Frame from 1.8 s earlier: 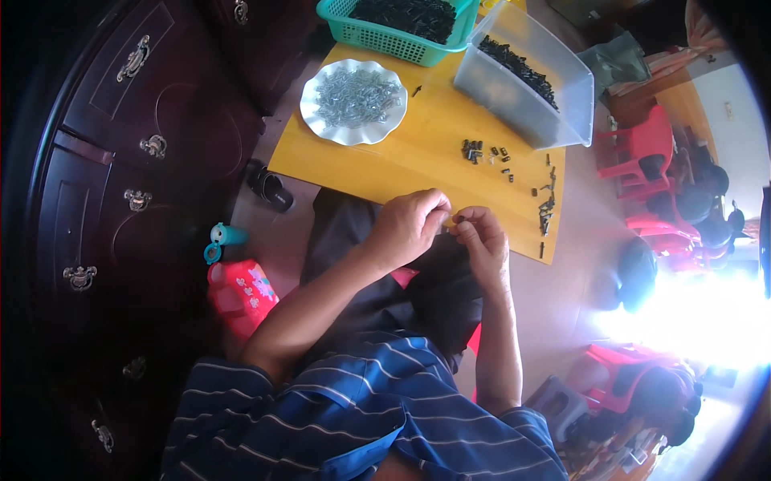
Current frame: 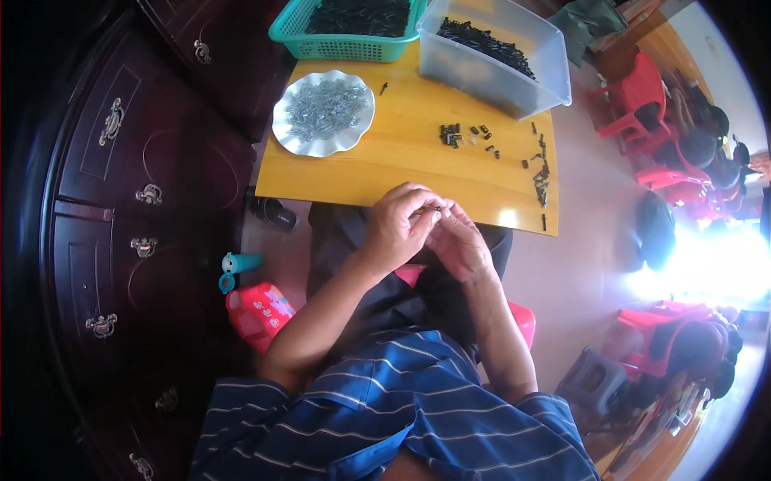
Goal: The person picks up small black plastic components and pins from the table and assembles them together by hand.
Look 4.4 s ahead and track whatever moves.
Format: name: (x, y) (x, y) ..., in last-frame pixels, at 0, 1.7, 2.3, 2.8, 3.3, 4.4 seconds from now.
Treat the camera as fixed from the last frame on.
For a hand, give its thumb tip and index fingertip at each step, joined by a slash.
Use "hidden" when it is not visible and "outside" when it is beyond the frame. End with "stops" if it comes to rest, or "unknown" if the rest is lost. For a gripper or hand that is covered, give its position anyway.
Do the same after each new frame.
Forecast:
small black plastic component: (436, 210) (445, 212) (441, 216) (447, 219) hidden (442, 226)
small black plastic component: (496, 154) (451, 212) (442, 217) hidden hidden hidden
left hand: (434, 206)/(438, 194) (437, 211)/(438, 204) (433, 212)/(433, 205) (440, 214)/(439, 209) (439, 217)/(438, 211) (435, 232)/(445, 210)
right hand: (447, 203)/(440, 203) (459, 212)/(460, 207) (451, 218)/(452, 216) (452, 219)/(452, 215) (449, 221)/(442, 219) (453, 217)/(438, 215)

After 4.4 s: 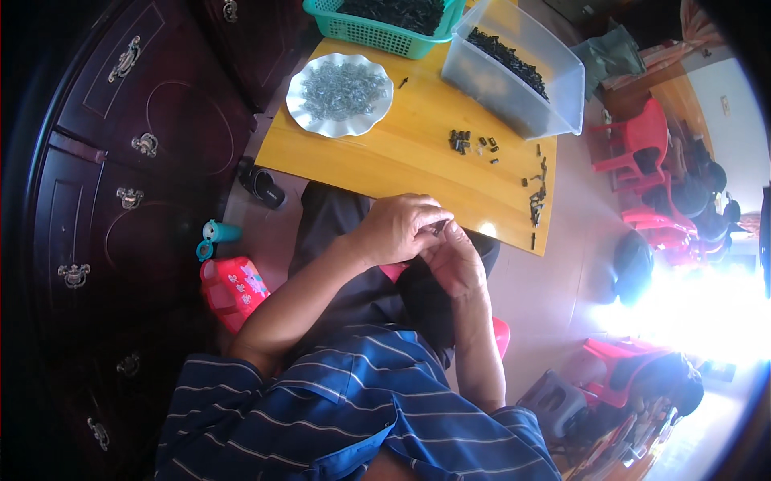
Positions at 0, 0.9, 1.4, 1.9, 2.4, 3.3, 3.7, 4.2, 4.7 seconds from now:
small black plastic component: (438, 227) (447, 218) (446, 222) (437, 232) (438, 231) (439, 230) (462, 199) hidden hidden
small black plastic component: hidden (450, 216) (448, 220) (439, 231) (439, 231) (440, 230) (463, 198) hidden hidden
left hand: (431, 232)/(445, 213) (440, 227)/(435, 215) (437, 231)/(437, 212) (435, 242)/(446, 219) (434, 240)/(446, 219) (437, 235)/(441, 220) (427, 228)/(425, 217) (428, 253)/(417, 245) (424, 255)/(417, 248)
right hand: (451, 221)/(436, 216) (458, 216)/(444, 211) (457, 216)/(440, 211) (449, 224)/(428, 217) (450, 222)/(427, 215) (451, 224)/(427, 212) (464, 200)/(461, 203) (462, 32)/(474, 16) (499, 160)/(499, 157)

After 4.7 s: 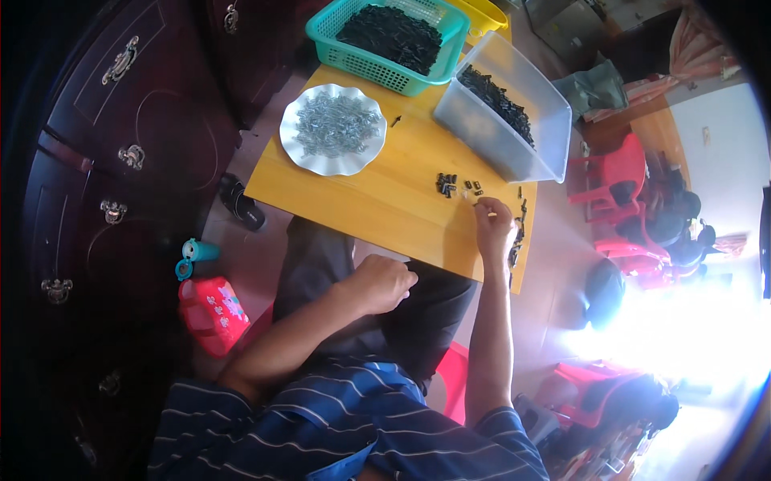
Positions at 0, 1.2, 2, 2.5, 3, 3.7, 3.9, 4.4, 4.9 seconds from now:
small black plastic component: hidden (422, 185) (422, 185) (388, 167) (388, 168) (406, 216) (411, 230) (412, 237) (414, 241)
left hand: (406, 293)/(399, 285) (405, 275)/(402, 268) (386, 207)/(386, 202) (381, 201)/(380, 196) (372, 194)/(371, 188) (373, 198)/(375, 192) (386, 211)/(389, 207) (396, 225)/(407, 211) (400, 234)/(409, 221)
right hand: (482, 202)/(482, 199) (465, 205)/(468, 209) (402, 178)/(409, 174) (387, 175)/(394, 174) (416, 166)/(423, 159) (402, 202)/(402, 195) (417, 221)/(408, 219) (418, 229)/(412, 224) (417, 233)/(407, 234)

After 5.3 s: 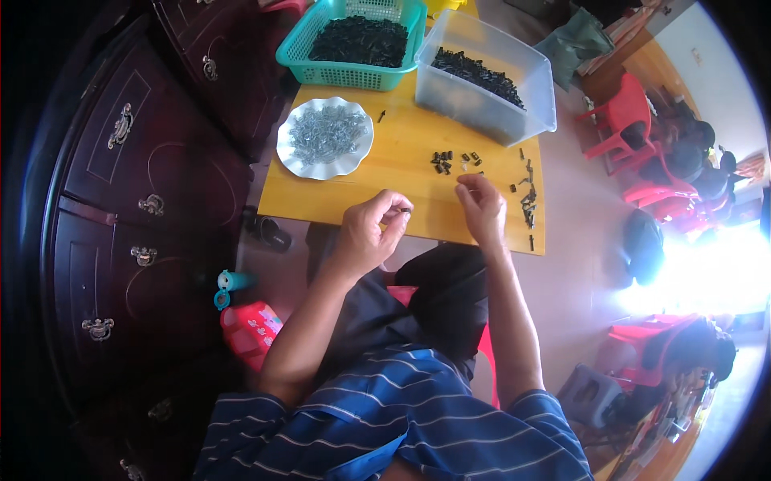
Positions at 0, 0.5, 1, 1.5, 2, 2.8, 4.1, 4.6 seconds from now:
small black plastic component: (406, 210) (401, 205) (407, 208) (421, 223) (423, 225) (420, 231) (416, 237) (413, 233)
small black plastic component: (479, 174) (479, 173) (450, 210) (426, 230) (429, 228) (424, 233) (420, 238) (418, 234)
left hand: (403, 210)/(406, 203) (400, 206)/(403, 197) (408, 213)/(407, 199) (415, 222)/(419, 214) (417, 222)/(421, 216) (419, 226)/(420, 221) (423, 243)/(421, 226) (422, 237)/(419, 224)
right hand: (457, 185)/(459, 178) (484, 175)/(484, 169) (455, 205)/(454, 202) (429, 229)/(430, 224) (433, 227)/(435, 223) (430, 232)/(430, 231) (438, 226)/(412, 224) (435, 224)/(412, 220)

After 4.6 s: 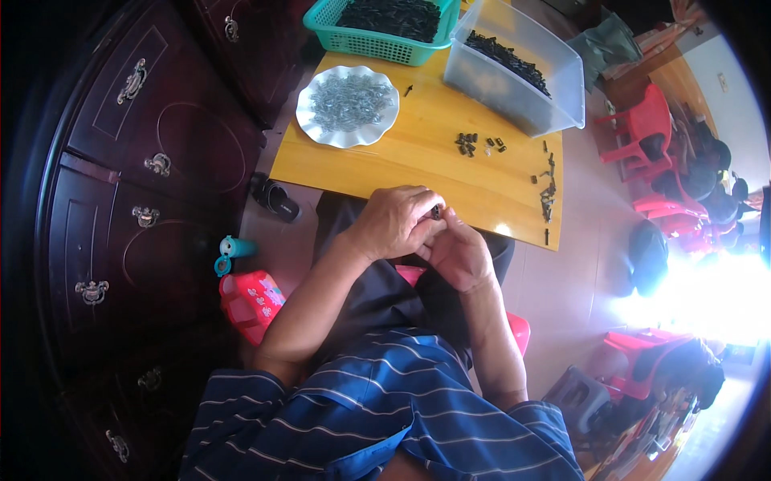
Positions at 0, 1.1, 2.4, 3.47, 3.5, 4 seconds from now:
left hand: (441, 217)/(439, 203) (426, 202)/(428, 185) (434, 217)/(432, 210) (429, 197)/(430, 186) (429, 197)/(431, 187) (428, 197)/(426, 193)
right hand: (454, 205)/(431, 199) (449, 213)/(448, 212) (487, 140)/(489, 138) (439, 195)/(443, 196) (439, 195)/(441, 197) (495, 145)/(496, 143)

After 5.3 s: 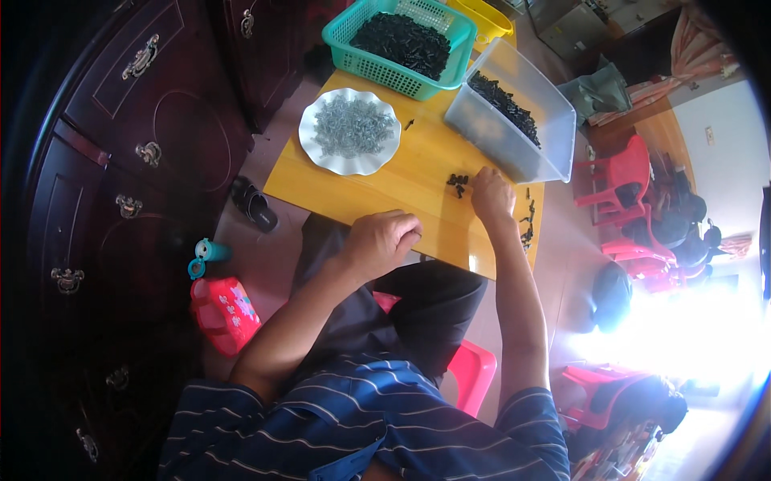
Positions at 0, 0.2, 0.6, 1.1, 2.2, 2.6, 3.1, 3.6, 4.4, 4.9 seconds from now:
small black plastic component: hidden hidden hidden (436, 242) (427, 232) (428, 235) (430, 240) (433, 246) (425, 225) (420, 223)
left hand: (415, 232)/(414, 228) (417, 230)/(416, 225) (419, 225)/(419, 219) (425, 235)/(427, 231) (420, 228)/(422, 222) (421, 217)/(418, 218) (421, 227)/(423, 226) (423, 236)/(427, 236) (413, 214)/(420, 216) (409, 212)/(416, 215)
right hand: (478, 174)/(484, 175) (484, 179)/(486, 184) (439, 232)/(436, 233) (448, 237)/(440, 236) (441, 243)/(439, 239) (436, 244)/(435, 238) (433, 244)/(433, 239) (432, 242)/(437, 240) (460, 189)/(467, 191) (456, 208)/(458, 209)

